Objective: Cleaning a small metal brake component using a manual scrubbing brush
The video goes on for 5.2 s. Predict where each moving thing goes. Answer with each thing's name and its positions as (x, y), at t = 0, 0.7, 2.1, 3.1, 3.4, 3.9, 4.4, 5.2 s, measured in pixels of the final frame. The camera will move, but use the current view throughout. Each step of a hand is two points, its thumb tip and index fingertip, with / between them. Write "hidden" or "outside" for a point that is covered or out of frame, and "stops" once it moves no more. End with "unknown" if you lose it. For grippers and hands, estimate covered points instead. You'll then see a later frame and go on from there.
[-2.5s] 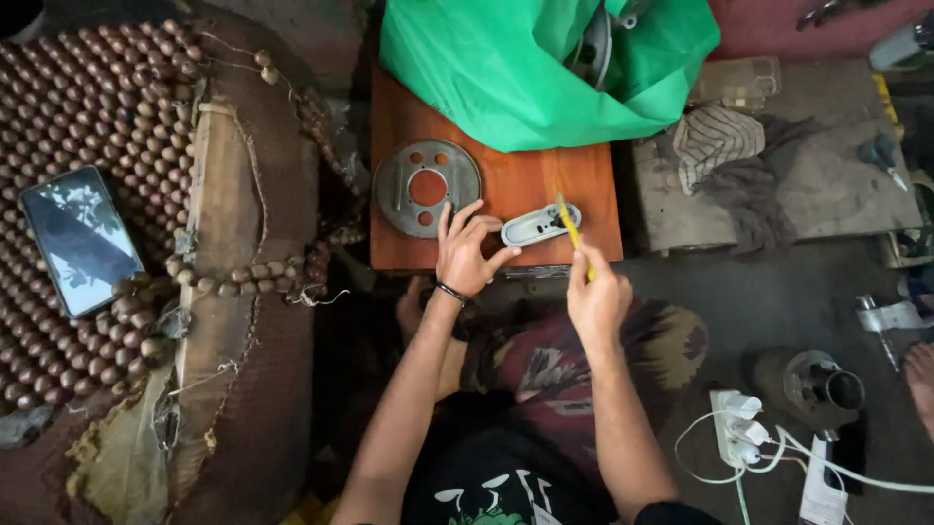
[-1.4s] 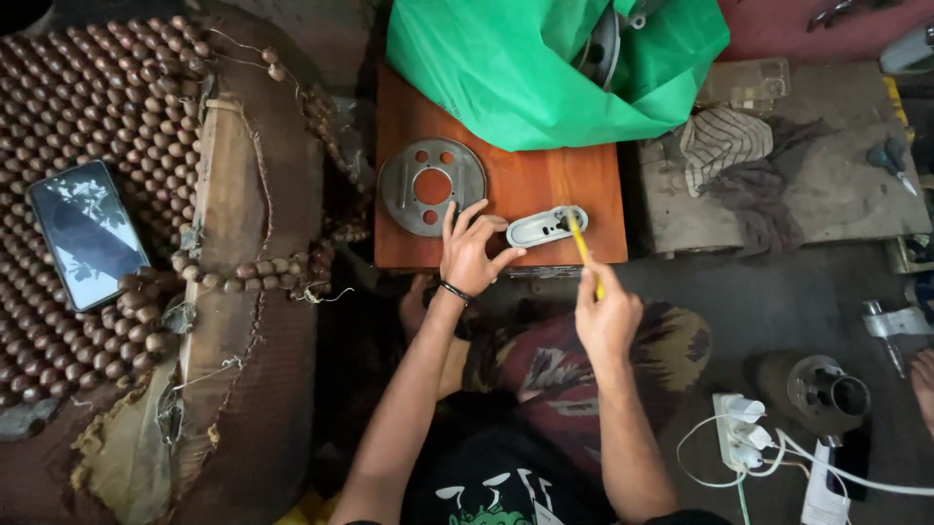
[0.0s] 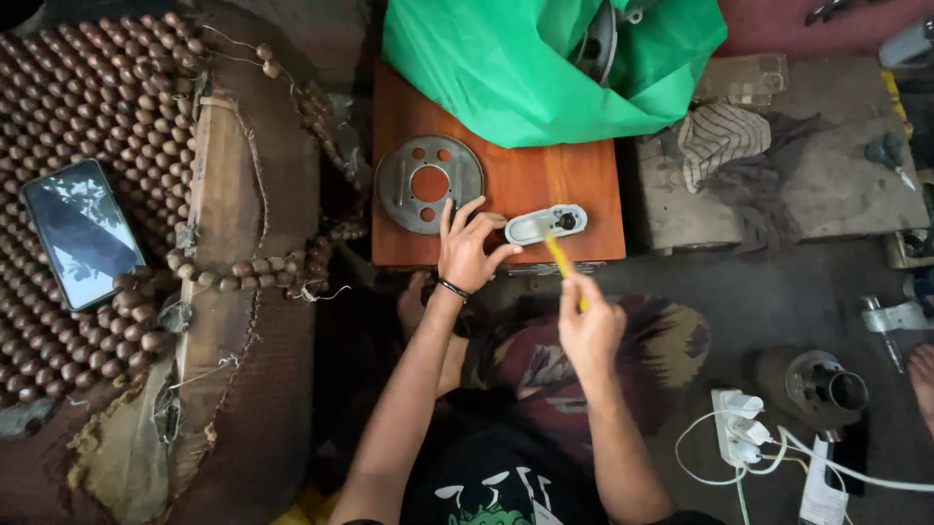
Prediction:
yellow scrubbing brush: (562, 262) (556, 267) (576, 241) (577, 236) (567, 240) (540, 252) (573, 240) (567, 244)
right hand: (567, 283)/(564, 280) (562, 282)/(559, 279) (578, 262)/(576, 254) (579, 255)/(579, 250) (570, 259)/(569, 255) (544, 268)/(542, 264) (575, 260)/(574, 256) (570, 265)/(570, 259)

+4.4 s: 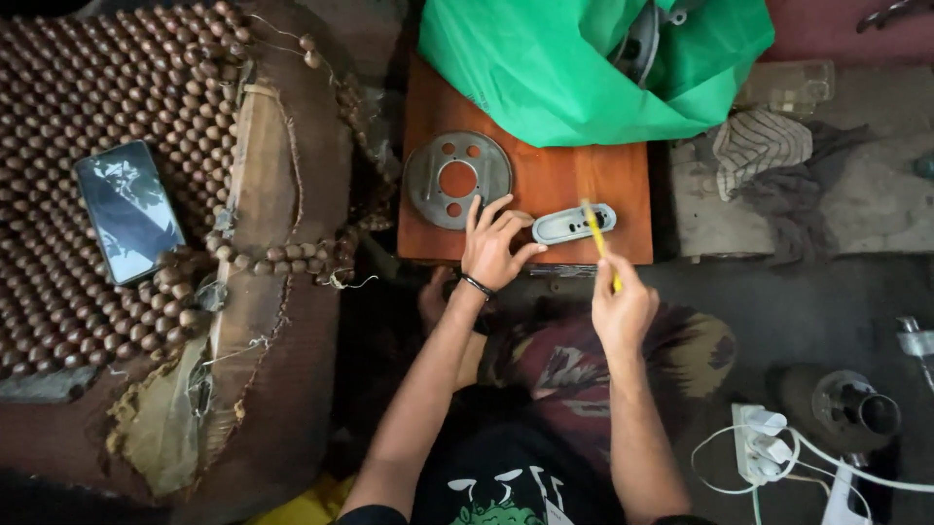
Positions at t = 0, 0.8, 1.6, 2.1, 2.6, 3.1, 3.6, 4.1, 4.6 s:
yellow scrubbing brush: (601, 242) (595, 246) (580, 255) (604, 246) (604, 244) (593, 254) (583, 257) (598, 254) (597, 249)
right hand: (602, 263)/(601, 258) (597, 267)/(597, 262) (585, 273)/(584, 266) (610, 263)/(607, 262) (617, 257)/(608, 251) (594, 273)/(596, 256) (584, 280)/(584, 257) (595, 283)/(599, 258) (599, 275)/(600, 254)

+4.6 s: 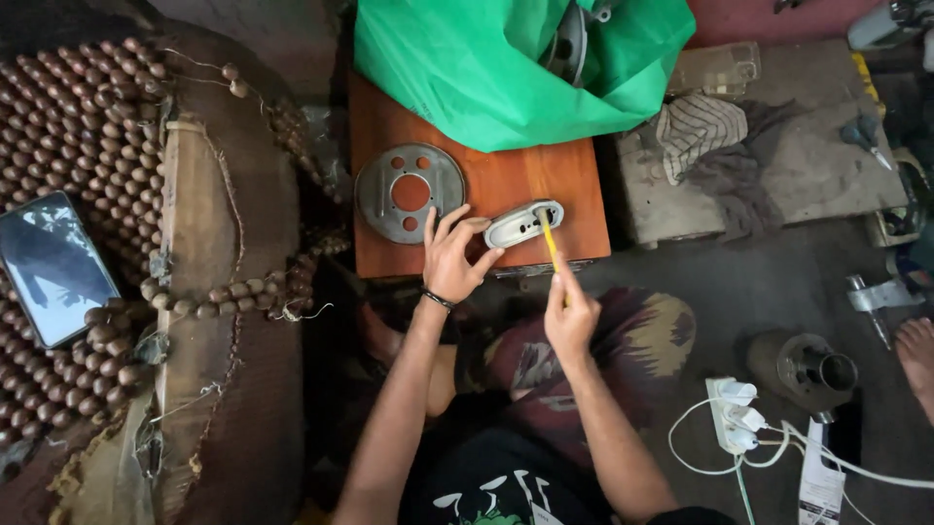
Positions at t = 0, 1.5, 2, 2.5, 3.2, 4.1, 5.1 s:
yellow scrubbing brush: (553, 248) (532, 254) (541, 246) (542, 245) (525, 255) (521, 241) (529, 215)
right hand: (559, 273)/(557, 253) (534, 288)/(532, 263) (545, 282)/(542, 257) (545, 277)/(543, 253) (522, 287)/(524, 264) (517, 276)/(523, 254) (531, 244)/(528, 223)

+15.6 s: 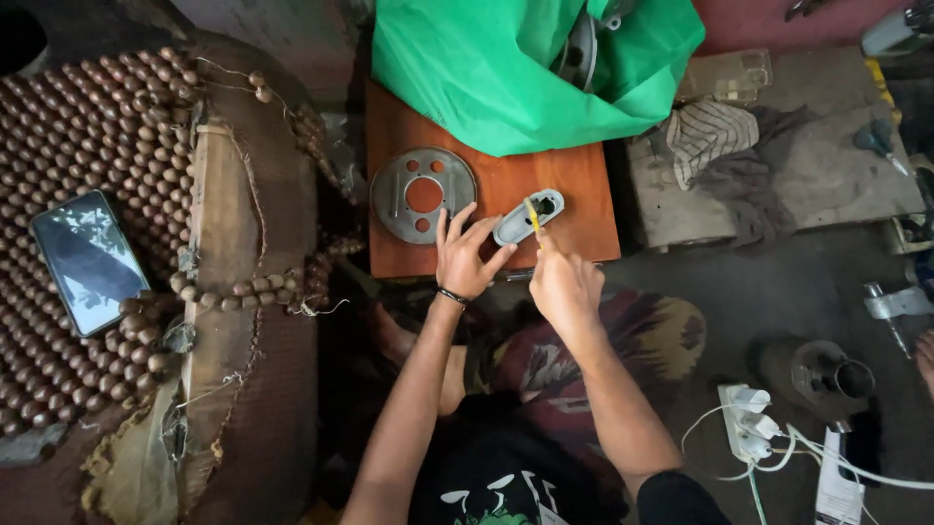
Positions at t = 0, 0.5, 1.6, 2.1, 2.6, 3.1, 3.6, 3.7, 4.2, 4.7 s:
yellow scrubbing brush: (537, 226) (574, 216) (567, 253) (613, 195) (612, 200) (580, 232) (533, 268) (528, 260) (523, 253) (515, 244)
oval silver metal brake component: (528, 217) (532, 229) (523, 242) (518, 245) stops
left hand: (517, 246)/(501, 219) (513, 250)/(508, 220) (494, 228)/(481, 216) (612, 431)/(603, 439) unknown
right hand: (542, 254)/(537, 234) (581, 242)/(580, 220) (572, 277)/(573, 264) (612, 223)/(614, 213) (611, 228)/(614, 214) (591, 254)/(589, 237) (548, 287)/(538, 276) (540, 279)/(530, 267) (542, 275)/(528, 263) (534, 270)/(522, 258)

